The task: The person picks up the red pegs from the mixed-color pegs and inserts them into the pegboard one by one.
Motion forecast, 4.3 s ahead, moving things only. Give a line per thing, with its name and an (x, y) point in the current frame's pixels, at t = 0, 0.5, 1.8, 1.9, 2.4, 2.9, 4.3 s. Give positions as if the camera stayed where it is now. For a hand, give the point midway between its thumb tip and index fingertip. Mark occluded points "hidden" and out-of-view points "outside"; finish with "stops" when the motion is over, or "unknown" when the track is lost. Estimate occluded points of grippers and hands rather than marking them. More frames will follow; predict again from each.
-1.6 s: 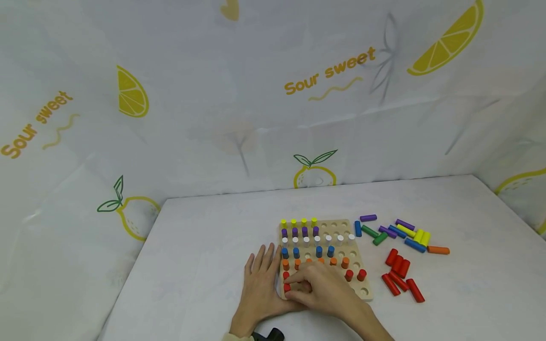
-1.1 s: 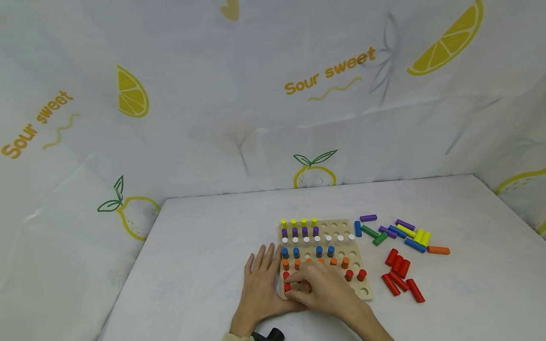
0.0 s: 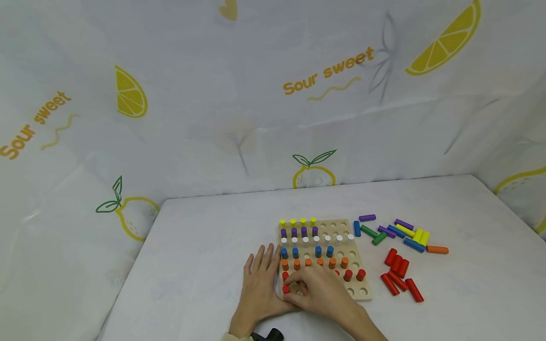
right hand: (289, 295) (292, 290) (369, 249) (375, 249) (395, 249) (402, 252) (386, 261)

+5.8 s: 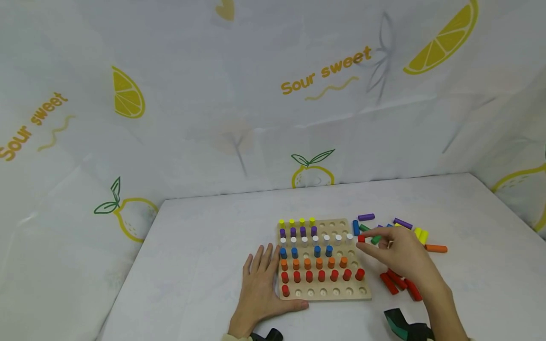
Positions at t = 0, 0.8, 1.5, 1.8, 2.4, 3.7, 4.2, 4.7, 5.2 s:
red wooden peg: (362, 240) (334, 250) (303, 276) (298, 283) (297, 288) stops
right hand: (366, 244) (339, 254) (306, 279) (300, 286) (300, 292) (303, 293) (325, 276) (364, 267) (375, 270)

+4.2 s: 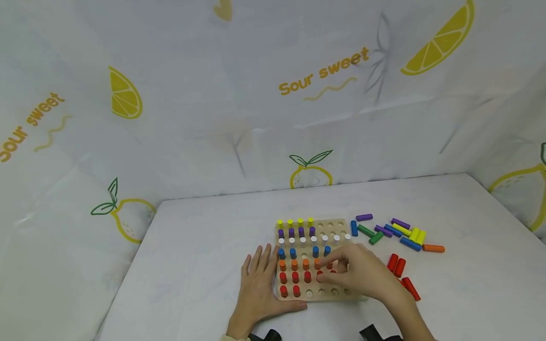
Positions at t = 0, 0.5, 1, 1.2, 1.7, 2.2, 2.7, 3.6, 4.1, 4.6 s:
red wooden peg: (388, 285) (388, 285) (388, 285) (388, 285) (387, 283) (385, 284) (382, 286) (373, 272) (371, 265) (363, 261)
right hand: (323, 276) (363, 267) (373, 270) (377, 273) (388, 284) (387, 287) (382, 285) (375, 274) (374, 269) (368, 265)

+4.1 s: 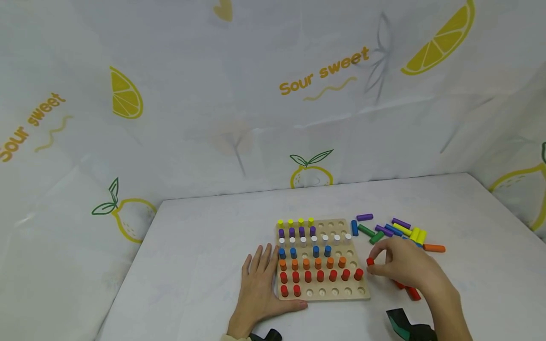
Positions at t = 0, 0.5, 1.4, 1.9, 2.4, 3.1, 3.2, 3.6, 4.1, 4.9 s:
red wooden peg: (371, 264) (364, 261) (331, 270) (317, 282) (311, 288) stops
right hand: (375, 269) (369, 265) (336, 276) (319, 286) (314, 293) (314, 294) (314, 294) (314, 294) (315, 294) (332, 279)

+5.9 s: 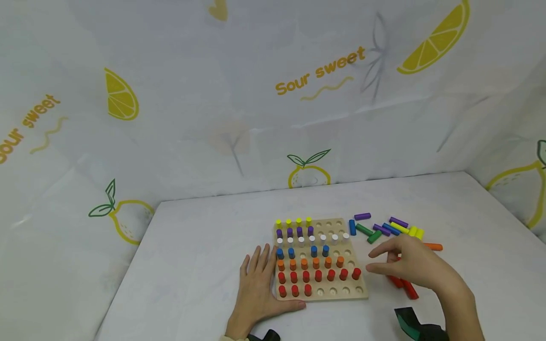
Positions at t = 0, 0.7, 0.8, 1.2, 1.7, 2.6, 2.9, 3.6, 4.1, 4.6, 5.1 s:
red wooden peg: (395, 280) (393, 278) (393, 278) (393, 278) (392, 278) (382, 264) (378, 261) (368, 260) (354, 266) (332, 278) (323, 286)
right hand: (375, 266) (395, 275) (396, 276) (394, 278) (392, 280) (385, 269) (382, 267) (374, 265) (359, 271) (336, 281) (326, 288)

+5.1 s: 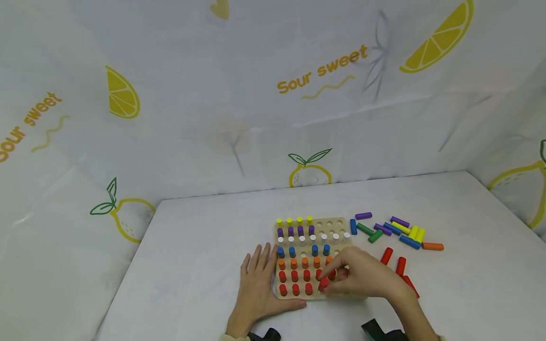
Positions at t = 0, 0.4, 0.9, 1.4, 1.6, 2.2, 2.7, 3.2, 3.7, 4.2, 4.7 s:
right hand: (327, 287) (327, 291) (326, 292) (327, 293) (326, 293) (326, 294) (337, 281) (367, 260) (382, 252) (395, 249) (397, 253)

